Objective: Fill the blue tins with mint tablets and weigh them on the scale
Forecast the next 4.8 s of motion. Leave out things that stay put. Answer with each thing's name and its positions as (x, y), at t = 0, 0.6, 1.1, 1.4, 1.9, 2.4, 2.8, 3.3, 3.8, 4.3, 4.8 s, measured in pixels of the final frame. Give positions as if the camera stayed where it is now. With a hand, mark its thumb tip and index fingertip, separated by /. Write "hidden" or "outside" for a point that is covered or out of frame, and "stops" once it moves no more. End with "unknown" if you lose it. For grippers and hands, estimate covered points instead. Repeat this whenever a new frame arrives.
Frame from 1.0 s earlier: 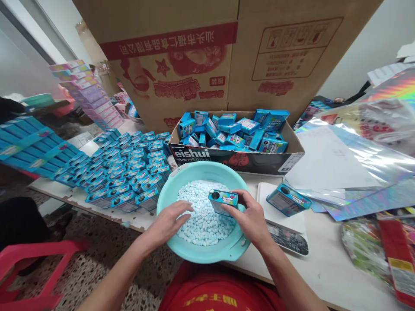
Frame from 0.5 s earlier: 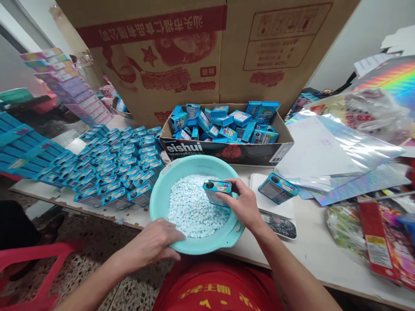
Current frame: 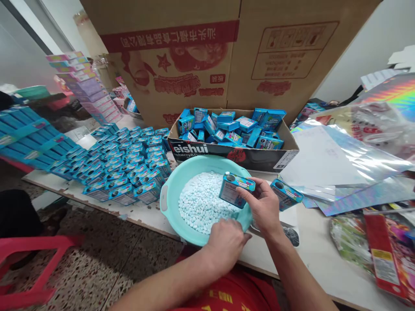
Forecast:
turquoise basin of mint tablets: (207, 201) (207, 202) (196, 217) (201, 208) (201, 208) (204, 206) stops
blue mint tin: (236, 189) (232, 191) (232, 183) (227, 185) (233, 185) (238, 173) (241, 179) (236, 181) (212, 199) stops
handful of mint tablets: hidden hidden hidden hidden hidden hidden hidden (216, 218) (192, 187) (195, 191) (201, 189)
left hand: (254, 234)/(240, 238) (183, 173)/(183, 164) (157, 204)/(152, 198) (168, 214)/(153, 205) (168, 213)/(158, 205) (167, 210)/(151, 200) (227, 187)/(223, 177) (220, 221)/(218, 222) (192, 170)/(192, 177) (201, 169)/(197, 174) (203, 165)/(201, 179)
right hand: (237, 187)/(245, 180) (231, 189)/(239, 182) (235, 184)/(244, 177) (230, 185)/(238, 177) (234, 184)/(244, 178) (242, 171)/(250, 166) (243, 179)/(252, 177) (236, 182)/(245, 176) (209, 202)/(213, 192) stops

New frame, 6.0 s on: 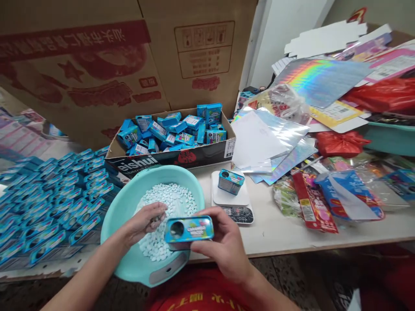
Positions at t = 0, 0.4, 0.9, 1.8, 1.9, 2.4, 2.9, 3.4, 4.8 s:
blue mint tin: (189, 232) (254, 249) (255, 240) (262, 239) (262, 238) (260, 239) (239, 184) (228, 180) (228, 180)
blue mint tin: (230, 182) (230, 182) (230, 182) (230, 182) (230, 182) (231, 182) (203, 156) (184, 212) (190, 196)
handful of mint tablets: (156, 220) (164, 211) hidden hidden hidden hidden hidden hidden hidden
left hand: (168, 205)/(164, 208) (176, 203)/(175, 203) (225, 175)/(229, 174) (210, 157)/(206, 160) (208, 163)/(205, 165) (228, 177)/(228, 176) (197, 161)/(195, 163) (172, 219)/(172, 217) (162, 218)/(161, 201)
right hand: (190, 248)/(199, 220) (257, 254)/(262, 239) (260, 240)/(264, 231) (265, 241)/(271, 231) (265, 241)/(271, 230) (263, 242)/(270, 233) (241, 183)/(249, 177) (190, 222)/(189, 207) (184, 206)/(189, 194)

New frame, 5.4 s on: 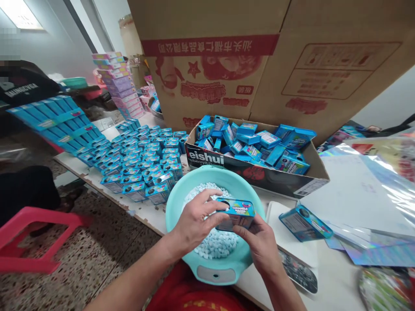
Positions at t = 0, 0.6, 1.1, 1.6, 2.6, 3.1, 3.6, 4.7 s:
blue mint tin: (305, 223) (305, 223) (305, 223) (305, 223) (239, 221) (229, 220) (296, 233) (315, 231)
blue mint tin: (234, 214) (148, 192) (160, 201) stops
handful of mint tablets: hidden hidden hidden hidden (213, 198) (225, 209) hidden hidden
left hand: (227, 215)/(231, 213) (152, 199)/(146, 184) (158, 201)/(151, 192) (222, 243)/(221, 243) (220, 176)/(217, 187) (234, 181)/(226, 188) (221, 215)/(221, 202) (270, 159)/(269, 149)
right hand: (234, 225)/(235, 210) (264, 217)/(272, 203) (258, 233)/(261, 225) (232, 236)/(231, 228) (233, 225)/(242, 211) (223, 224)/(230, 213) (289, 229)/(302, 222) (318, 239)/(336, 235)

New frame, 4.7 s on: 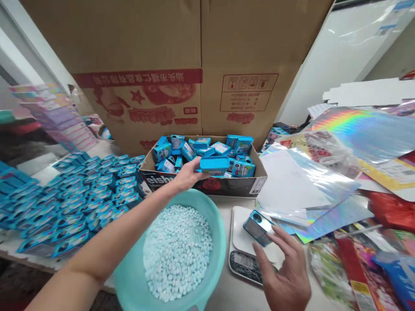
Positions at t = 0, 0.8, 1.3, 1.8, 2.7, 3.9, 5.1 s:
blue mint tin: (215, 165) (238, 236) (215, 228) (201, 229) (183, 246) (190, 237) (182, 246)
left hand: (212, 174)/(212, 164) (176, 211)/(176, 206) (208, 271)/(210, 262) (196, 288)/(194, 291) (165, 206)/(165, 216) (162, 209)/(164, 225) (158, 211)/(160, 217)
right hand: (257, 242)/(267, 233) (230, 241)/(237, 231) (207, 231)/(217, 223) (197, 235)/(205, 217) (177, 254)/(181, 239) (185, 241)/(192, 228) (178, 254)/(181, 240)

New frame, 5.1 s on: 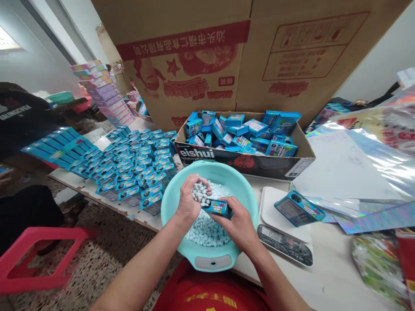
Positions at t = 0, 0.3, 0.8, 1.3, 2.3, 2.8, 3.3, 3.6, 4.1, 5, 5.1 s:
blue mint tin: (217, 207) (217, 208) (219, 206) (219, 206) (221, 206) (248, 211) (230, 200) (225, 204) (211, 208) (262, 227) (309, 241)
handful of mint tablets: (200, 193) (205, 193) (209, 195) (209, 199) hidden hidden hidden hidden hidden hidden hidden
left hand: (198, 173)/(198, 180) (204, 173)/(203, 176) (213, 175)/(213, 187) (213, 176)/(212, 182) (206, 165)/(207, 168) (240, 198)/(242, 205) (225, 244)/(224, 240) (207, 227)/(206, 227) (197, 174)/(198, 189) (223, 172)/(221, 182) (253, 186)/(252, 191)
right hand: (213, 213)/(215, 203) (213, 212)/(216, 202) (215, 211)/(217, 201) (214, 212)/(217, 201) (219, 213)/(223, 199) (245, 218)/(249, 201) (232, 207)/(237, 193) (223, 208)/(227, 195) (206, 214)/(208, 202) (264, 235)/(272, 218) (316, 244)/(327, 228)

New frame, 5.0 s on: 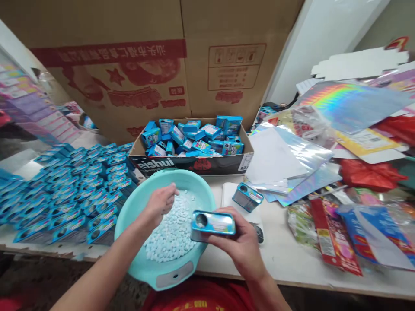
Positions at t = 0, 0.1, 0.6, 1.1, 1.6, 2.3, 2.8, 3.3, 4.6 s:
blue mint tin: (247, 197) (247, 197) (251, 194) (223, 183) (193, 215) (182, 212) (257, 209) (301, 239) (305, 239)
blue mint tin: (213, 226) (247, 227) (285, 202) (252, 195) stops
left hand: (178, 182)/(178, 192) (206, 189)/(207, 193) (244, 194)/(246, 190) (218, 183)/(216, 183) (172, 213)/(176, 216) (165, 206)/(170, 210) (159, 206)/(162, 206) (187, 213)/(182, 218) (258, 151)/(253, 166)
right hand: (210, 235)/(216, 216) (247, 230)/(255, 213) (284, 197)/(298, 197) (252, 191)/(260, 188) (195, 223)/(196, 210) (184, 216)/(184, 204) (259, 214)/(264, 201) (304, 239)/(309, 230) (310, 240)/(310, 232)

